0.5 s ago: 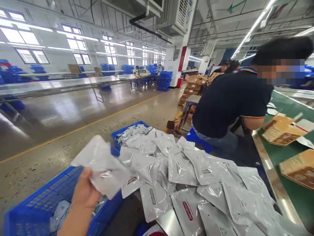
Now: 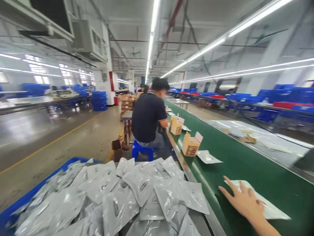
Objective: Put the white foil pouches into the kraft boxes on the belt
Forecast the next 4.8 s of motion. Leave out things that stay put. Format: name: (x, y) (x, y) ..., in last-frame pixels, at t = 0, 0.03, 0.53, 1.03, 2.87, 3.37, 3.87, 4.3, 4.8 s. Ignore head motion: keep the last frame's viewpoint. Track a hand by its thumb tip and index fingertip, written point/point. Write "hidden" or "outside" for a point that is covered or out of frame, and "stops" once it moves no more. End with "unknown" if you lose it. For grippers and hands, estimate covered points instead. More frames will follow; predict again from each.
white foil pouch: (257, 200) (257, 200) (260, 210) outside hidden hidden hidden hidden hidden
kraft box: (190, 145) (190, 145) (190, 145) (200, 158) hidden hidden hidden hidden hidden
kraft box: (176, 126) (176, 126) (176, 126) (176, 126) (176, 126) (187, 148) (245, 219) outside hidden
white foil pouch: (208, 157) (208, 157) (208, 157) (208, 157) (208, 157) (270, 228) outside hidden hidden

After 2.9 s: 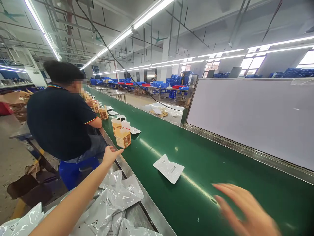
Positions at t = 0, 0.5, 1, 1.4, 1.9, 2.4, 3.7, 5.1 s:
kraft box: (123, 138) (128, 140) (171, 177) (197, 201) hidden hidden hidden hidden
white foil pouch: (169, 168) (175, 173) (184, 182) hidden hidden hidden hidden hidden
kraft box: (116, 125) (116, 125) (116, 125) (116, 125) (116, 125) (131, 140) (183, 187) hidden
white foil pouch: (134, 130) (134, 130) (134, 130) (134, 130) (134, 130) (134, 130) (189, 188) hidden
kraft box: hidden (111, 115) (111, 115) (111, 115) (111, 115) (111, 115) (111, 115) (120, 130)
left hand: (123, 149)/(115, 147) (132, 142)/(125, 137) (162, 184)/(161, 164) (179, 202)/(181, 181) (177, 209)/(174, 184) (131, 145)/(117, 136) (161, 189)/(161, 166) (119, 134)/(111, 130)
right hand: (212, 199)/(211, 183) (185, 177)/(182, 169) (195, 186)/(182, 182) outside/(179, 200) unknown

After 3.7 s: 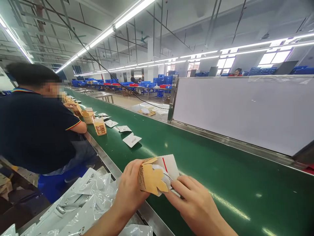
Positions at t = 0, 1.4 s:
kraft box: (100, 127) (105, 132)
left hand: (147, 184)/(146, 163) (105, 137)/(96, 134)
right hand: (176, 189)/(164, 190) (152, 161)/(152, 150)

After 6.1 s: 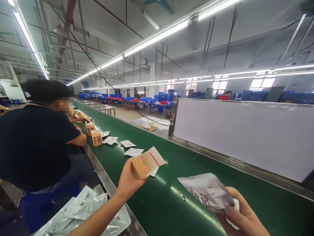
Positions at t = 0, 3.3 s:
left hand: (143, 176)/(136, 160) (118, 180)/(118, 159)

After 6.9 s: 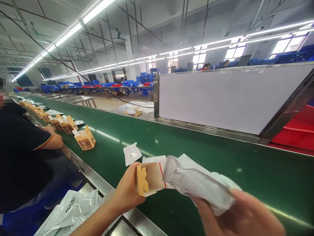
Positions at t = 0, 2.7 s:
left hand: (145, 189)/(142, 166) (155, 200)/(150, 175)

